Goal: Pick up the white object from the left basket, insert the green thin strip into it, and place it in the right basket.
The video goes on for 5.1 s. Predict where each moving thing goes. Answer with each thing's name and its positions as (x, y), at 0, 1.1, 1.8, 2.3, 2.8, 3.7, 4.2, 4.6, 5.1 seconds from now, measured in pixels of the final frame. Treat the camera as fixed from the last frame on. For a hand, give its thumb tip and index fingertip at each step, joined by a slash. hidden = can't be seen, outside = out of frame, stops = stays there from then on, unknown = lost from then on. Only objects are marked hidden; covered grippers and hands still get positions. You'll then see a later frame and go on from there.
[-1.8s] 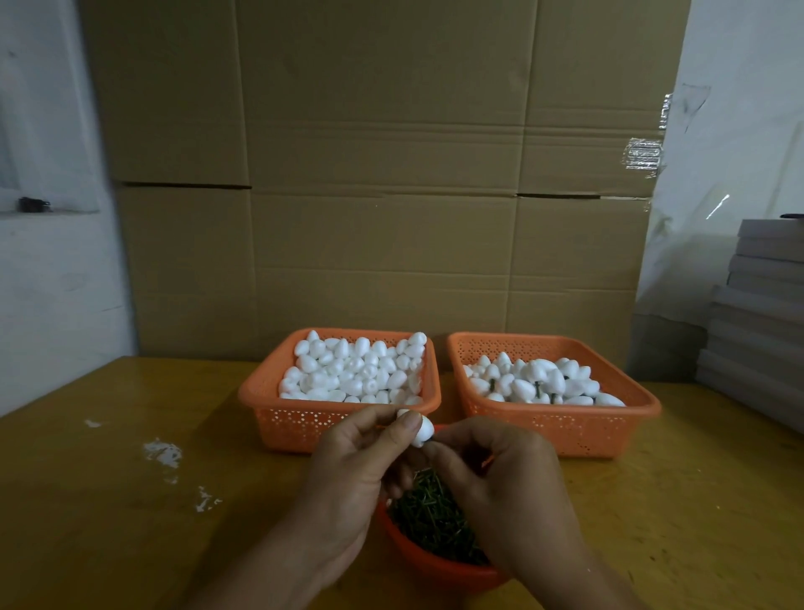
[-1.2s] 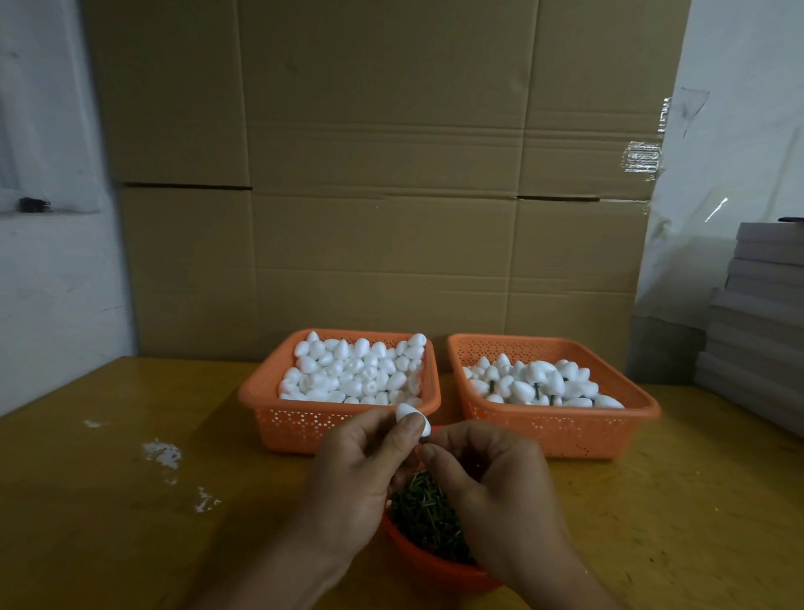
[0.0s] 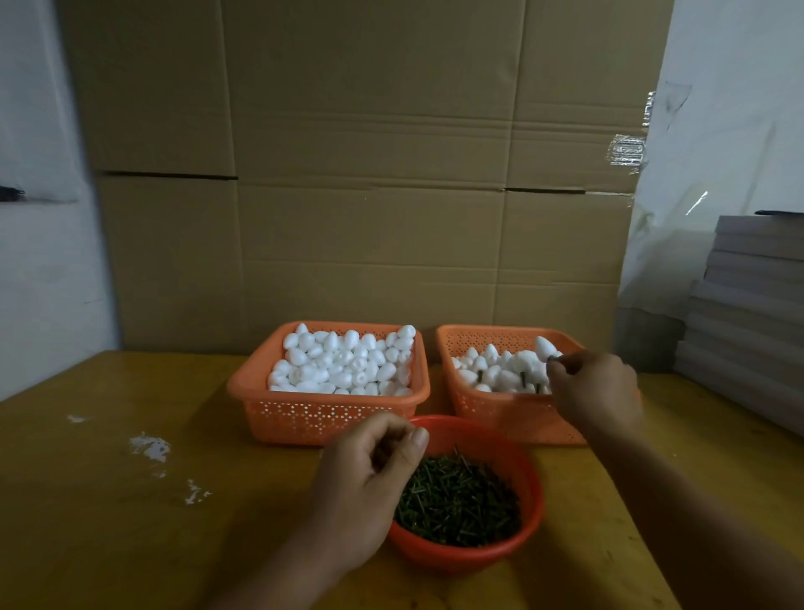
white foam bud: hidden hidden hidden hidden hidden (404, 387) (420, 441) (407, 422) (393, 422)
left hand: (426, 434)/(427, 452) (406, 390)/(410, 389) (356, 402)/(341, 363) unknown
right hand: (559, 360)/(550, 371) (471, 397)/(453, 382) (459, 442)/(442, 432) (458, 443)/(439, 432) (458, 443)/(441, 432) (440, 471)/(430, 453) (416, 501)/(425, 487) (437, 478)/(438, 490) (424, 452)/(437, 443)

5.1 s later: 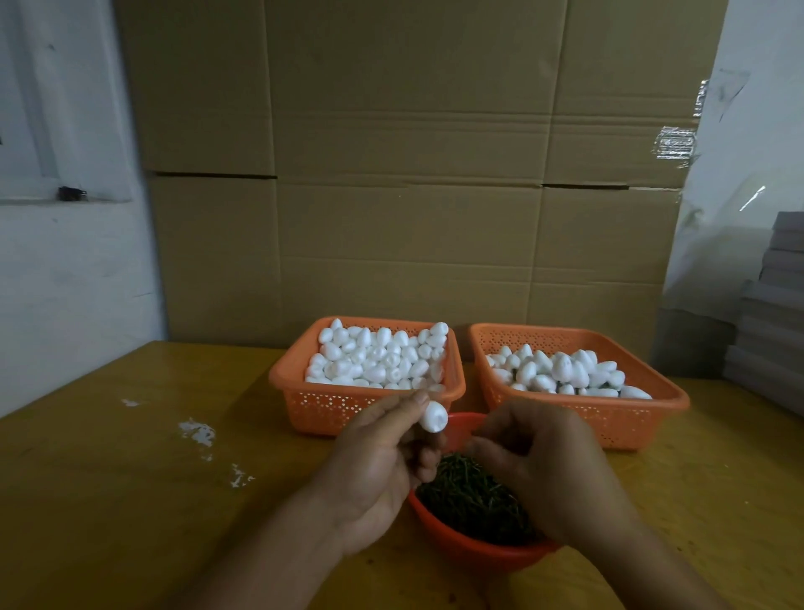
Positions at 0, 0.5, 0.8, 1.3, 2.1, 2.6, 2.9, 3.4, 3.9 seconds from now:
white foam bud: (433, 416) (429, 415) (432, 421) (443, 434) (450, 409) (443, 407) (482, 377) (562, 361) hidden
thin green stem: hidden (454, 420) (452, 423) (454, 438) hidden hidden hidden hidden hidden
left hand: (431, 399)/(450, 412) (430, 389)/(445, 411) (432, 389)/(441, 422) (448, 404)/(451, 437) (456, 413)/(463, 405) (460, 412)/(461, 421) (465, 423)/(469, 388) (471, 435)/(470, 413) (477, 441)/(473, 460)
right hand: (463, 448)/(476, 440) (465, 440)/(460, 429) (465, 437)/(460, 437) (459, 461)/(445, 441) (457, 437)/(454, 449) (458, 439)/(447, 447) (491, 400)/(485, 405) (567, 369)/(564, 381) (592, 377)/(583, 399)

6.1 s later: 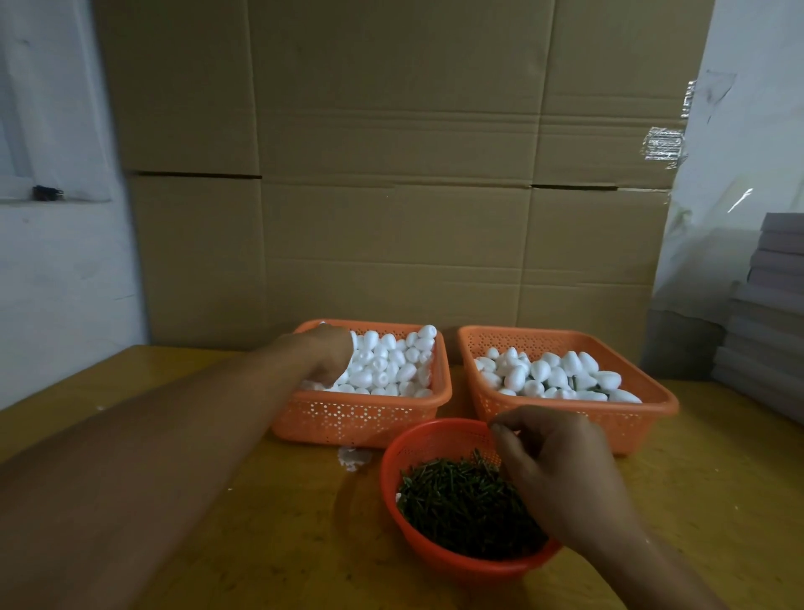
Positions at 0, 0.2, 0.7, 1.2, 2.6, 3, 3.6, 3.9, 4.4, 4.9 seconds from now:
white foam bud: hidden hidden (416, 383) (448, 435) (422, 422) (413, 426) (412, 432) (413, 434) (410, 436) (423, 427)
thin green stem: hidden hidden hidden hidden hidden (451, 447) (441, 432) (432, 437) hidden hidden
left hand: (331, 375)/(335, 369) (338, 351)/(367, 348) (414, 388)/(433, 384) (451, 437)/(479, 408) (418, 406)/(438, 422) (406, 392)/(436, 420) (403, 391)/(430, 423) (404, 393)/(430, 433) (404, 396)/(426, 426) (421, 412)/(434, 425)
right hand: (495, 427)/(484, 431) (494, 430)/(482, 438) (480, 471)/(471, 439) (471, 474)/(482, 486) (468, 455)/(484, 466) (463, 462)/(448, 448) (457, 418)/(456, 460) (446, 425)/(445, 463) (426, 445)/(418, 428) (431, 448)/(430, 450)

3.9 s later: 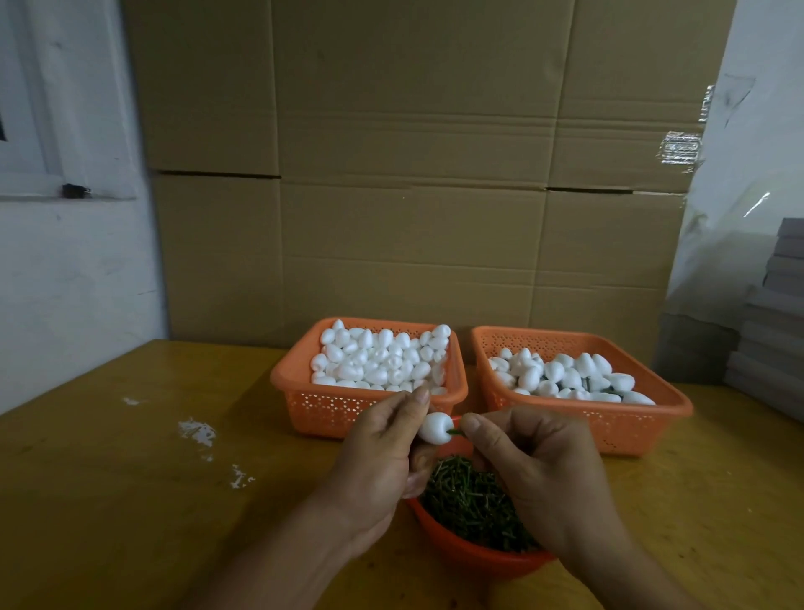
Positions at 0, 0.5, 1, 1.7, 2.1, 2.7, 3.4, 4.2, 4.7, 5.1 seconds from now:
white foam bud: (436, 429) (433, 430) (446, 422) (446, 407) (443, 404) (489, 375) hidden hidden hidden hidden
left hand: (427, 389)/(453, 428) (426, 392)/(448, 421) (445, 408)/(456, 421) (456, 405)/(460, 429) (459, 411)/(462, 431) (448, 410)/(462, 394) (464, 429)/(477, 427) (429, 447)/(449, 466) (396, 356)/(397, 371) (382, 391)/(370, 370)
right hand: (470, 421)/(467, 457) (449, 440)/(441, 422) (452, 443)/(452, 444) (451, 434)/(438, 444) (445, 437)/(440, 450) (489, 405)/(486, 416) (584, 374)/(600, 383) (584, 363)/(565, 368) (505, 431)/(491, 418) (503, 436)/(489, 426)

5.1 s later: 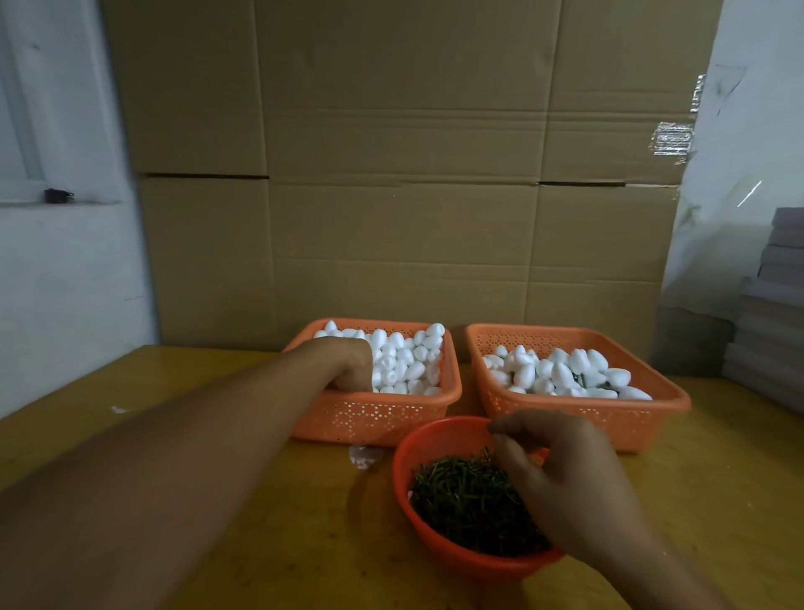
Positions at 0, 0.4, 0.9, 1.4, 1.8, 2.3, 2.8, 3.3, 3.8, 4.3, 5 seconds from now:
white foam bud: hidden hidden hidden (397, 363) (435, 417) (454, 452) (456, 440) (433, 417) (422, 418) (423, 418) (437, 424)
thin green stem: hidden hidden hidden hidden hidden hidden hidden (469, 433) (450, 418) (443, 421) hidden
right hand: (497, 437)/(483, 427) (485, 446)/(472, 433) (488, 442)/(472, 429) (484, 450)/(473, 435) (478, 475)/(465, 460) (452, 516)/(475, 507) (474, 489)/(478, 488) (474, 412)/(484, 440) (474, 438)/(468, 436) (466, 438)/(461, 440) (450, 443)/(444, 437)

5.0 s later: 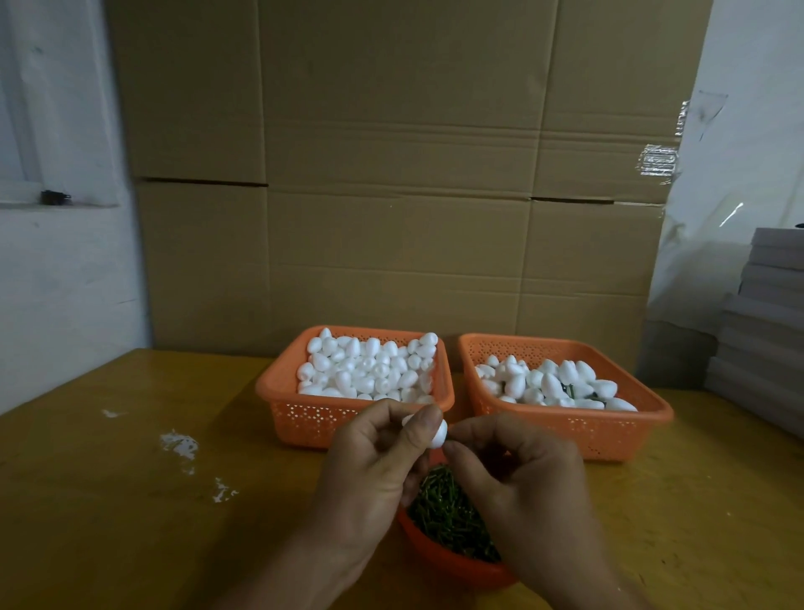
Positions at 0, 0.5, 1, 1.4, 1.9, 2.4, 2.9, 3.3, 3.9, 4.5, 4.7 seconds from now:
white foam bud: (431, 431) (433, 415) (426, 415) (426, 413) (518, 363) hidden hidden hidden hidden hidden hidden
left hand: (441, 415)/(441, 436) (448, 422)/(453, 413) (443, 419)/(446, 433) (446, 419)/(451, 436) (443, 435)/(457, 424) (446, 437)/(456, 429) (449, 443)/(454, 449) (410, 417)/(421, 415) (390, 408)/(372, 359) (372, 407)/(375, 363) (370, 401)/(375, 357)
right hand: (442, 451)/(437, 444) (435, 445)/(428, 441) (434, 453)/(424, 463) (434, 452)/(422, 462) (524, 381)/(517, 386) (574, 376)/(577, 392) (590, 375)/(575, 395) (516, 432)/(483, 413) (475, 456)/(456, 440) stops

